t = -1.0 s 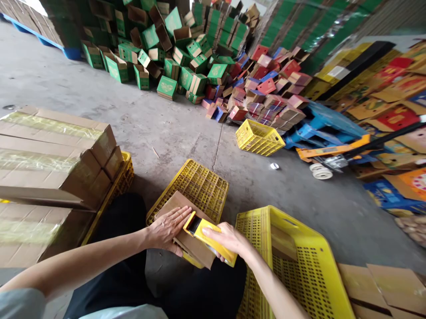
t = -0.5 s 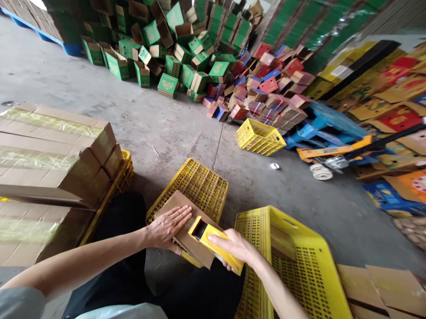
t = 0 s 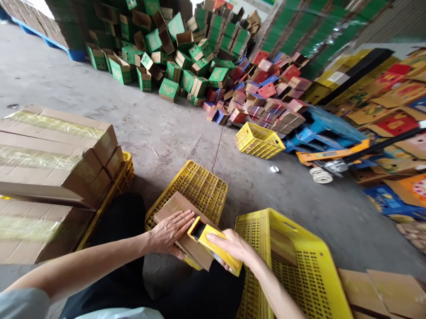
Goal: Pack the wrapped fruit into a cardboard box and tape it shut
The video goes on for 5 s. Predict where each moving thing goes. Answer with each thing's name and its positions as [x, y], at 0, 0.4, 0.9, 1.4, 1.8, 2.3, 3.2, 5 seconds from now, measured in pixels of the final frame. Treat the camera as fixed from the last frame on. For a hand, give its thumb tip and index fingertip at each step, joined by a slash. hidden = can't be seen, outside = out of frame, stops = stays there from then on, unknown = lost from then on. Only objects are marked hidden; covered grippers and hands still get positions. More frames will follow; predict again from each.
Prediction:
small brown cardboard box: [187, 230] [187, 230] [188, 230] [187, 221] [189, 219] [189, 218] [190, 218] [193, 220]
yellow tape dispenser: [214, 245] [225, 255] [223, 256] [218, 248] [217, 249] [224, 259] [230, 271] [235, 284]
left hand: [186, 258]/[196, 219] [185, 254]/[196, 219] [186, 266]/[200, 226] [189, 253]/[203, 221] [193, 252]/[205, 219] unknown
right hand: [207, 234]/[215, 249] [216, 241]/[223, 257] [216, 245]/[222, 261] [214, 236]/[219, 255] [213, 241]/[215, 255] [220, 250]/[224, 264] [227, 263]/[231, 274] [229, 271]/[234, 290]

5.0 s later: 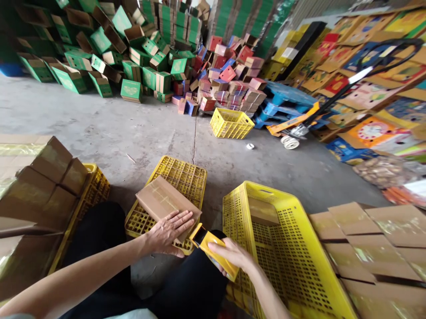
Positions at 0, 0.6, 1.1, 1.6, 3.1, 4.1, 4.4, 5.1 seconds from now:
small brown cardboard box: [168, 207] [169, 210] [170, 211] [170, 212] [154, 208] [159, 210] [159, 213] [163, 212]
yellow tape dispenser: [214, 251] [210, 249] [224, 242] [193, 209] [183, 211] [201, 223] [201, 226] [210, 233]
left hand: [184, 258]/[195, 220] [152, 185]/[150, 184] unknown
right hand: [208, 242]/[215, 256] [202, 239]/[211, 246] [214, 234]/[226, 244] [184, 199]/[199, 213] [172, 205]/[188, 220] [190, 217]/[205, 231] [191, 219]/[206, 231] unknown

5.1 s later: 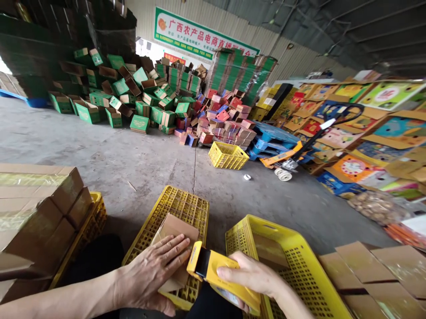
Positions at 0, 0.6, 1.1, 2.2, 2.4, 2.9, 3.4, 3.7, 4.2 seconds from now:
small brown cardboard box: [173, 253] [174, 253] [176, 255] [170, 269] [164, 267] [165, 265] stops
yellow tape dispenser: [223, 279] [229, 286] [229, 289] [173, 259] [162, 254] [161, 256] [171, 260] [172, 261] [179, 262]
left hand: [174, 315]/[194, 249] [179, 316]/[198, 251] [184, 313]/[199, 252] [134, 231]/[149, 229] [133, 244]/[145, 227] [140, 273]/[144, 232] [144, 271]/[150, 236] [145, 287]/[155, 242] [144, 287]/[155, 243]

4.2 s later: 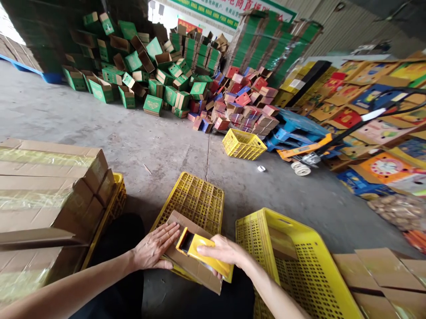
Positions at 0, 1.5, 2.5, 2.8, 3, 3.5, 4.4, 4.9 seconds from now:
yellow tape dispenser: [205, 253] [213, 259] [220, 265] [231, 272] [230, 274] [230, 275] [245, 291] [251, 297]
left hand: [171, 269]/[180, 231] [185, 282]/[194, 237] [191, 284]/[199, 241] [191, 289]/[199, 241] [190, 292]/[198, 242] [200, 301]/[208, 249] [205, 311]/[216, 261] [208, 307]/[219, 260]
right hand: [196, 248]/[205, 260] [206, 254]/[215, 264] [212, 257]/[221, 270] [221, 265]/[230, 277] [223, 269]/[233, 280] [222, 267]/[231, 282] [238, 285]/[248, 298] [245, 292]/[253, 301]

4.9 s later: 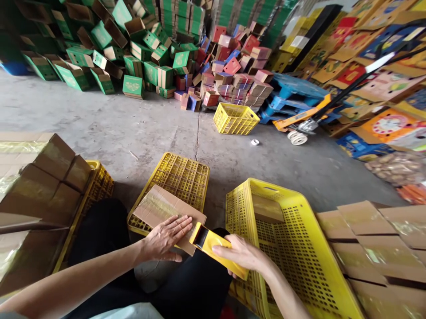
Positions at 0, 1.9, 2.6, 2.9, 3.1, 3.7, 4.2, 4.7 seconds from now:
small brown cardboard box: [170, 218] [172, 218] [175, 219] [171, 220] [172, 222] [172, 225] [140, 219] [146, 219]
yellow tape dispenser: [218, 251] [242, 266] [225, 255] [224, 257] [230, 254] [192, 231] [183, 227] [185, 231]
left hand: [183, 263]/[193, 224] [195, 276]/[206, 235] [159, 197]/[158, 188] [150, 191]/[151, 194] [144, 194]/[151, 199] [147, 206]/[152, 206] [116, 252]/[145, 219] [120, 244]/[146, 217]
right hand: [212, 247]/[221, 254] [239, 266]/[247, 271] [214, 247]/[226, 259] [215, 249]/[224, 259] [220, 249]/[232, 257] [178, 226]/[201, 240] [171, 221]/[190, 234] [176, 228]/[194, 236]

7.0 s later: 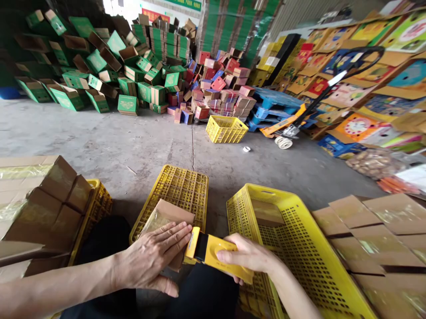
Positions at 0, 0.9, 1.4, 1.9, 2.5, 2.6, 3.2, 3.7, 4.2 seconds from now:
yellow tape dispenser: [219, 254] [214, 258] [198, 247] [167, 235] [157, 231] [158, 231] [167, 233] [176, 235] [176, 235]
left hand: [174, 299]/[193, 236] [155, 222]/[157, 196] [138, 211]/[157, 218] [124, 212]/[137, 207] [133, 249]/[140, 219] [134, 246]/[140, 219] [144, 259]/[150, 222] [142, 257]/[151, 223] [149, 265]/[157, 225]
right hand: [216, 254]/[221, 255] [211, 258]/[216, 262] [197, 248]/[203, 254] [160, 233]/[171, 242] [149, 228]/[159, 238] [152, 229]/[162, 239] [160, 231]/[170, 241] [169, 232]/[179, 242] [169, 232]/[179, 241]

